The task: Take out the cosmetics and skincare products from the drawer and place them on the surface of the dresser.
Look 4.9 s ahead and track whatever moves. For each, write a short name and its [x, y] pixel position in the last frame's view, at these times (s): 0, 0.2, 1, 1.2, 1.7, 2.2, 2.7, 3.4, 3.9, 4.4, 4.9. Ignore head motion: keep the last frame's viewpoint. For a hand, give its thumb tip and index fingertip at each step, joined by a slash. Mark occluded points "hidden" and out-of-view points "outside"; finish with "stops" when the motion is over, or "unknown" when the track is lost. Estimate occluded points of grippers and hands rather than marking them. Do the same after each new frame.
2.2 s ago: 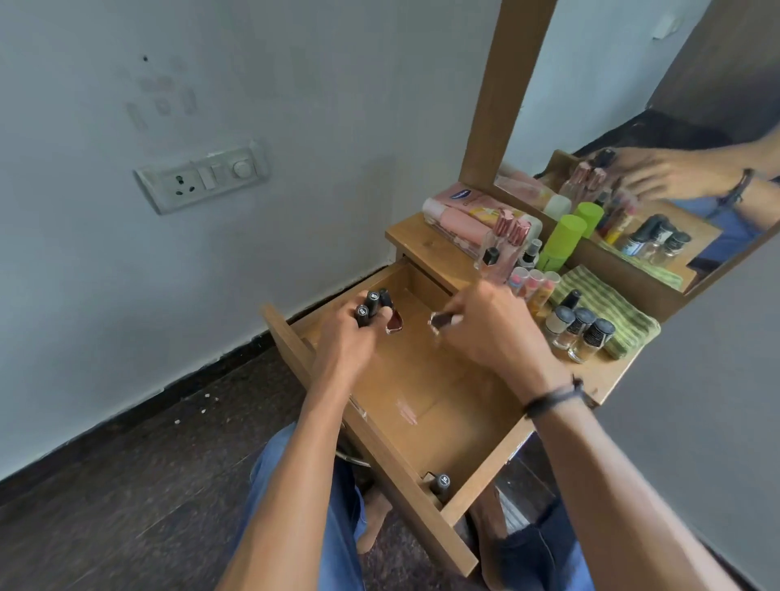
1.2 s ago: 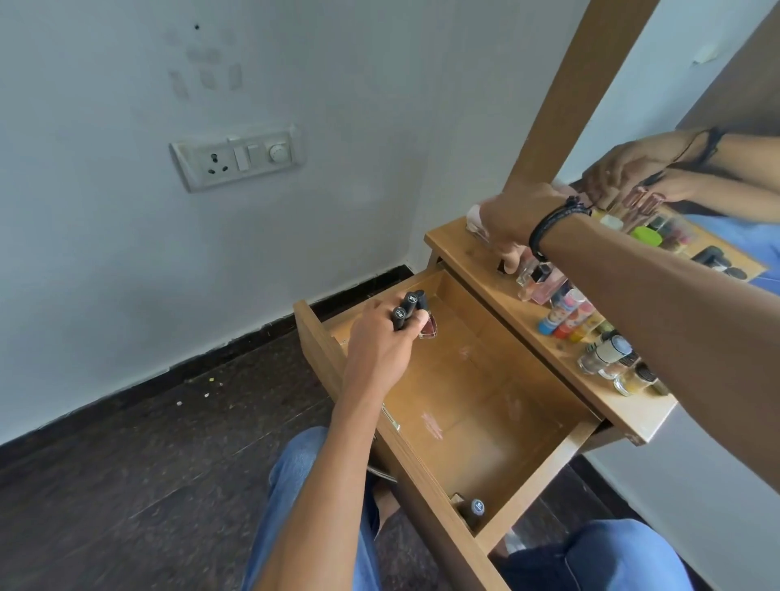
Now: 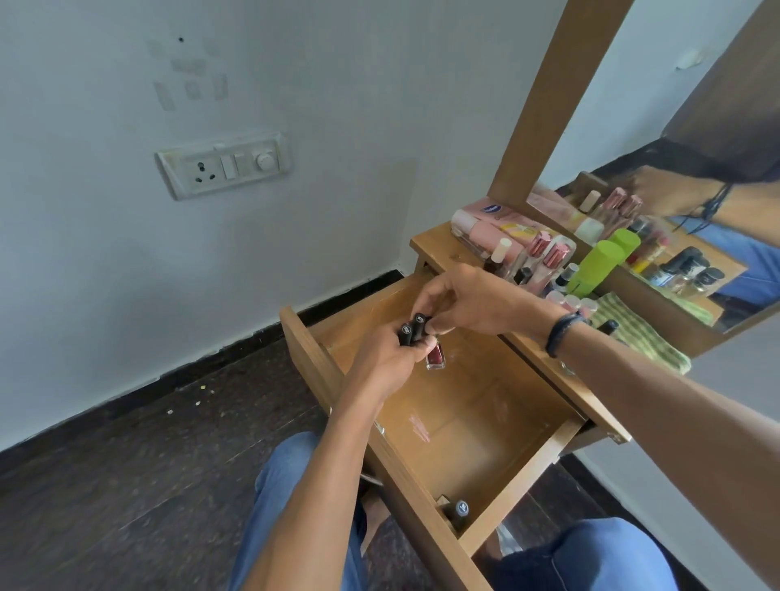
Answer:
dark red nail polish with black cap: [434, 351] [441, 347] [474, 250] stops
yellow nail polish with black cap: [418, 329] [420, 332] [408, 316] [413, 315] [427, 314] [457, 231] [466, 227] stops
green nail polish with black cap: [406, 338] [408, 338] [397, 327] [402, 326] [407, 326] [393, 320] [403, 323] [430, 281] [460, 250] stops
beige nail polish with black cap: [453, 509] [453, 509] [453, 509] [453, 509] [453, 509] [453, 509] [453, 509] [453, 509] [453, 509] [453, 509] [468, 416]
left hand: [434, 330]/[429, 337] [436, 330]/[434, 342] [423, 317]/[420, 324] [430, 317]/[428, 321] [434, 314]/[435, 324] [425, 299]/[418, 321] [427, 328]/[407, 313] [432, 313]/[397, 280] [422, 315]/[410, 296] [422, 318]/[411, 300] [423, 331]/[432, 321]
right hand: [427, 327]/[416, 322] [438, 327]/[432, 316] [490, 221]/[474, 217] [471, 221]/[463, 213] [420, 301]/[414, 294] [463, 212]/[463, 205] [416, 231]/[423, 223] [427, 270]/[432, 262] [465, 227]/[471, 217] [466, 228]/[469, 202] [438, 518]/[439, 496]

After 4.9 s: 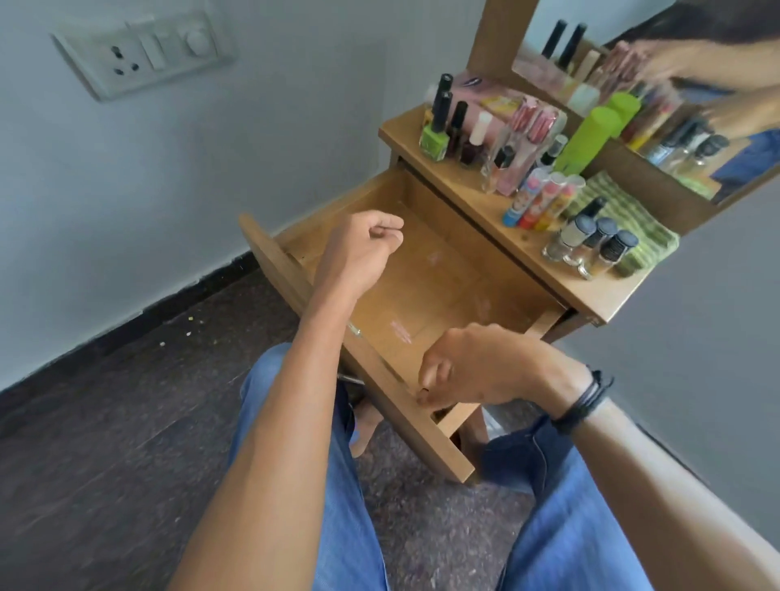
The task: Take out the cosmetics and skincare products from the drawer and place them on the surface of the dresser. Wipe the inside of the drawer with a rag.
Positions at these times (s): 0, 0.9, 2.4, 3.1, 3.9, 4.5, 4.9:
beige nail polish with black cap: [443, 310] [465, 141] [458, 148] stops
green checkered rag: [624, 222] [624, 222] [624, 222] [620, 216] [729, 342] [451, 289] [419, 324]
left hand: [395, 231]/[405, 220] [404, 241]/[410, 232] [375, 257]/[406, 252] [380, 263]/[409, 261] [383, 276]/[402, 277] [348, 296]/[376, 282] [336, 289]/[362, 274]
right hand: [416, 407]/[418, 390] [478, 129]/[466, 124] [600, 296]/[597, 294] [612, 265]/[626, 231] outside/[772, 344] [466, 299]/[479, 289] [400, 337]/[426, 325]

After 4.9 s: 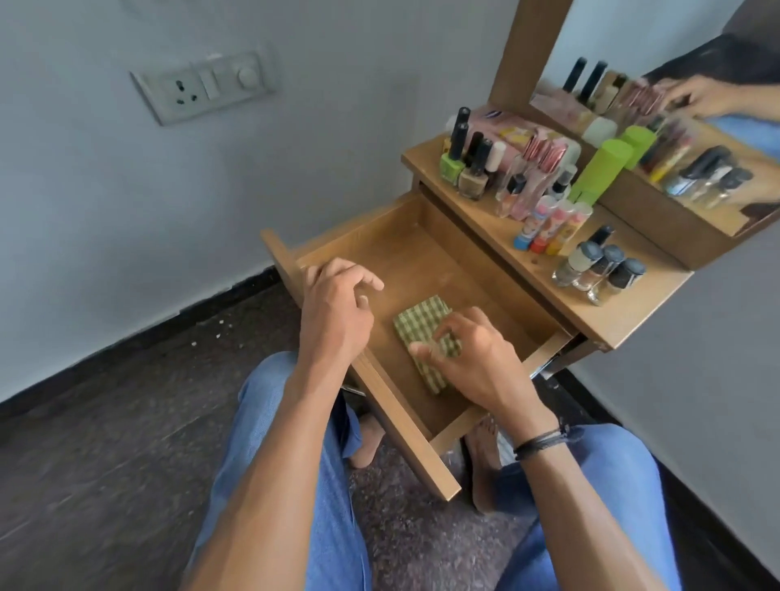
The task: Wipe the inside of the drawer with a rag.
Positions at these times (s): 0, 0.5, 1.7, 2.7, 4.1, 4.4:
green checkered rag: [428, 338] [423, 325] [359, 295] [404, 263] [402, 260] [394, 263]
left hand: [351, 299]/[376, 287] [318, 308]/[347, 257] [312, 286]/[285, 232] [313, 283]/[280, 236] [310, 286]/[276, 238] [308, 288]/[277, 240]
right hand: [407, 348]/[435, 339] [431, 328]/[429, 305] [357, 312]/[348, 282] [397, 258]/[398, 236] [394, 257]/[401, 237] [385, 266]/[393, 251]

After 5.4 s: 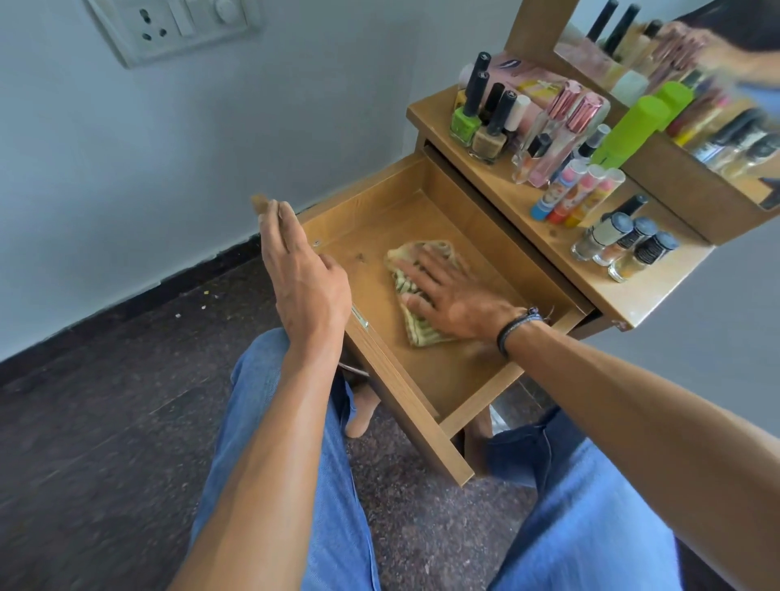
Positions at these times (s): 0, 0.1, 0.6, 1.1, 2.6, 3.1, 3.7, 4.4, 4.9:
green checkered rag: [422, 290] [433, 277] [443, 276] [420, 333] [475, 324] [469, 299] [455, 333] [439, 317] [396, 244]
left hand: [303, 256]/[269, 207] [303, 255]/[268, 206] [301, 255]/[271, 204] [306, 254]/[276, 204] [304, 257]/[286, 204] stops
right hand: [407, 294]/[399, 256] [415, 274]/[415, 239] [421, 279]/[417, 241] [408, 343]/[399, 295] [453, 337]/[473, 290] [443, 316]/[457, 272] [469, 360]/[440, 299] [434, 360]/[420, 282] [369, 266]/[385, 226]

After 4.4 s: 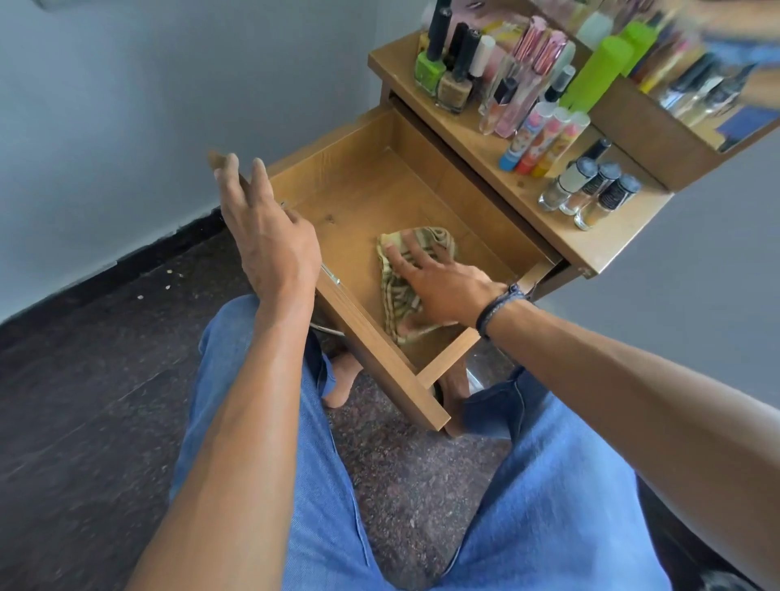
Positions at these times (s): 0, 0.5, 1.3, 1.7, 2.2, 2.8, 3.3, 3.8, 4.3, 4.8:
green checkered rag: [412, 278] [365, 205] [361, 200] [312, 241] [290, 207] [285, 197] [358, 283] [388, 319] [329, 251] [424, 318]
left hand: [268, 216]/[248, 161] [269, 214]/[246, 161] [267, 218]/[238, 160] [250, 198]/[227, 160] [256, 194]/[228, 155] [256, 194]/[225, 152] [252, 195]/[224, 153] [253, 207]/[233, 149] [254, 212]/[239, 157] [256, 209]/[240, 157]
right hand: [409, 320]/[391, 243] [338, 228]/[353, 187] [341, 215]/[348, 182] [304, 240]/[306, 231] [276, 210]/[284, 212] [267, 202]/[284, 214] [340, 279]/[358, 287] [384, 317]/[376, 310] [314, 257]/[320, 262] [422, 308]/[410, 303]

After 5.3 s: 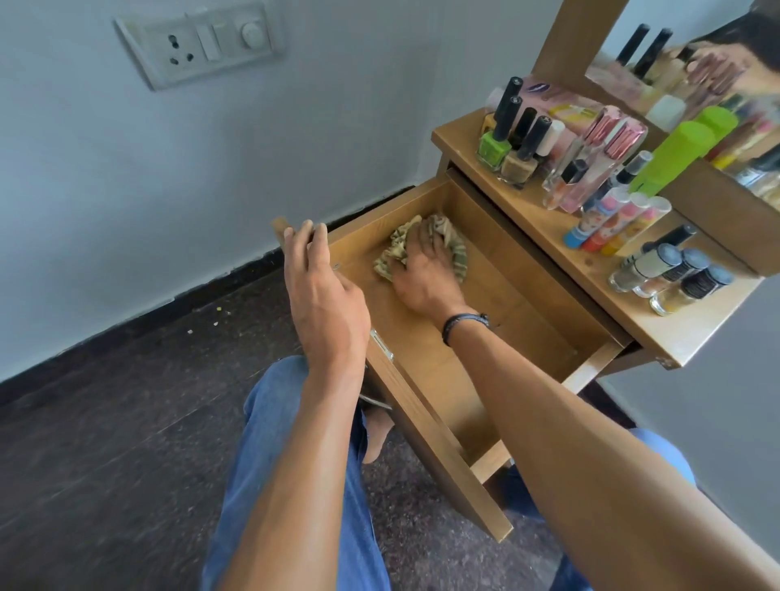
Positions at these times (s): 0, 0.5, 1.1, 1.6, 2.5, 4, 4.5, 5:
green checkered rag: [420, 247] [424, 302] [491, 361] [507, 340] [454, 393] [453, 329] [472, 347] [445, 370]
right hand: [390, 260]/[416, 224] [412, 340]/[397, 289] [484, 366]/[498, 326] [489, 332]/[519, 306] [452, 370]/[467, 353] [457, 348]/[440, 317] [462, 386]/[436, 335] [470, 404]/[441, 415]

